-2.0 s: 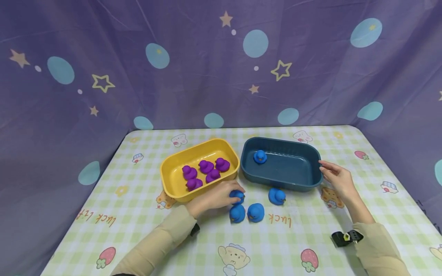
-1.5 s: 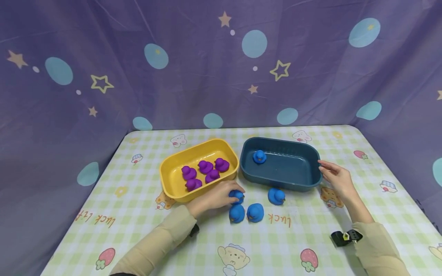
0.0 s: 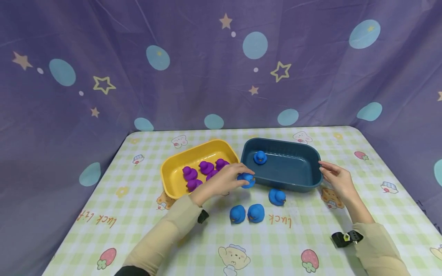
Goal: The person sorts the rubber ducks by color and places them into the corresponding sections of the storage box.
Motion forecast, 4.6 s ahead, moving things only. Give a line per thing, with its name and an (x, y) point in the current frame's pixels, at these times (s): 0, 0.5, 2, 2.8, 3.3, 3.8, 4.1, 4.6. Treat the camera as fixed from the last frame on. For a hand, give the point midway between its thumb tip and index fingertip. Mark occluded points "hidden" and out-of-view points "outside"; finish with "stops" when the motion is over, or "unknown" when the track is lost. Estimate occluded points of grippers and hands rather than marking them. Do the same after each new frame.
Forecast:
blue rubber duck: (247, 180) (251, 174) (258, 166) stops
left hand: (247, 179) (253, 171) (259, 164) stops

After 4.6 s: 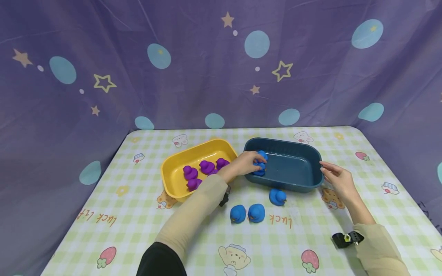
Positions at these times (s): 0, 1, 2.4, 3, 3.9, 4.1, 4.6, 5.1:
blue rubber duck: (238, 214) (238, 214) (238, 214) (238, 214) (238, 214) (238, 213) (241, 205) (248, 196)
left hand: (259, 165) (254, 178) (239, 208) (236, 215) (235, 217) (236, 215) (238, 207) (245, 197)

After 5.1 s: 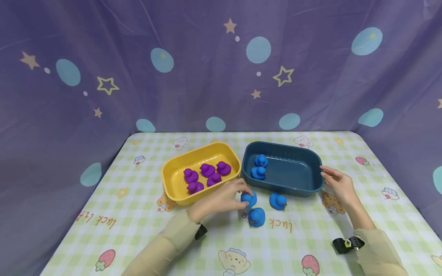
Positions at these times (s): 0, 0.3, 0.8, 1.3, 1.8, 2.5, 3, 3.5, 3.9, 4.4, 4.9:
blue rubber duck: (249, 199) (253, 192) (263, 180) (270, 170) (273, 164) (276, 163) (275, 164) stops
left hand: (245, 200) (249, 193) (260, 181) (267, 170) (270, 164) stops

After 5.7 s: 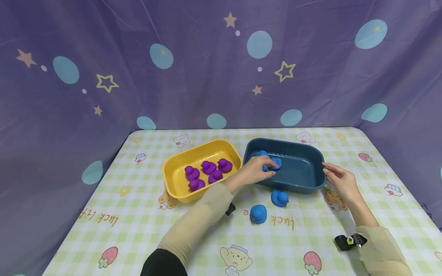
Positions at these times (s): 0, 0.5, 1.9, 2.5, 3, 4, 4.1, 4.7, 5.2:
blue rubber duck: (258, 214) (258, 214) (258, 214) (259, 215) (258, 214) (261, 209) (262, 207) (270, 195) (276, 185)
left hand: (272, 171) (270, 182) (257, 213) (257, 215) (257, 216) (258, 209) (259, 208) (265, 195) (270, 185)

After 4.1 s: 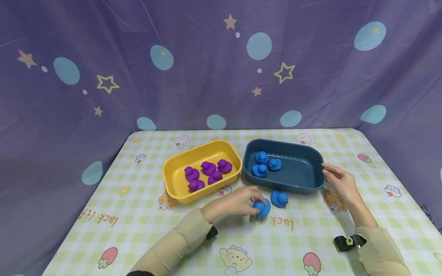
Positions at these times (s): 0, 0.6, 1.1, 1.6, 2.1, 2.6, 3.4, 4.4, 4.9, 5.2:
blue rubber duck: (262, 208) (270, 196) (275, 186) (279, 177) (281, 173) (280, 172) (279, 174) stops
left hand: (258, 208) (265, 196) (270, 185) (274, 176) (276, 172) stops

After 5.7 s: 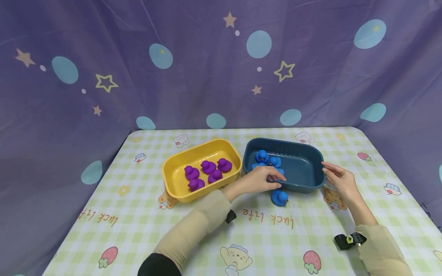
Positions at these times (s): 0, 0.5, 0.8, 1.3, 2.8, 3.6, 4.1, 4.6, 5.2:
left hand: (278, 184) (279, 194) (280, 196) (281, 197) (282, 200) (282, 200) (281, 202) (282, 202) (286, 201)

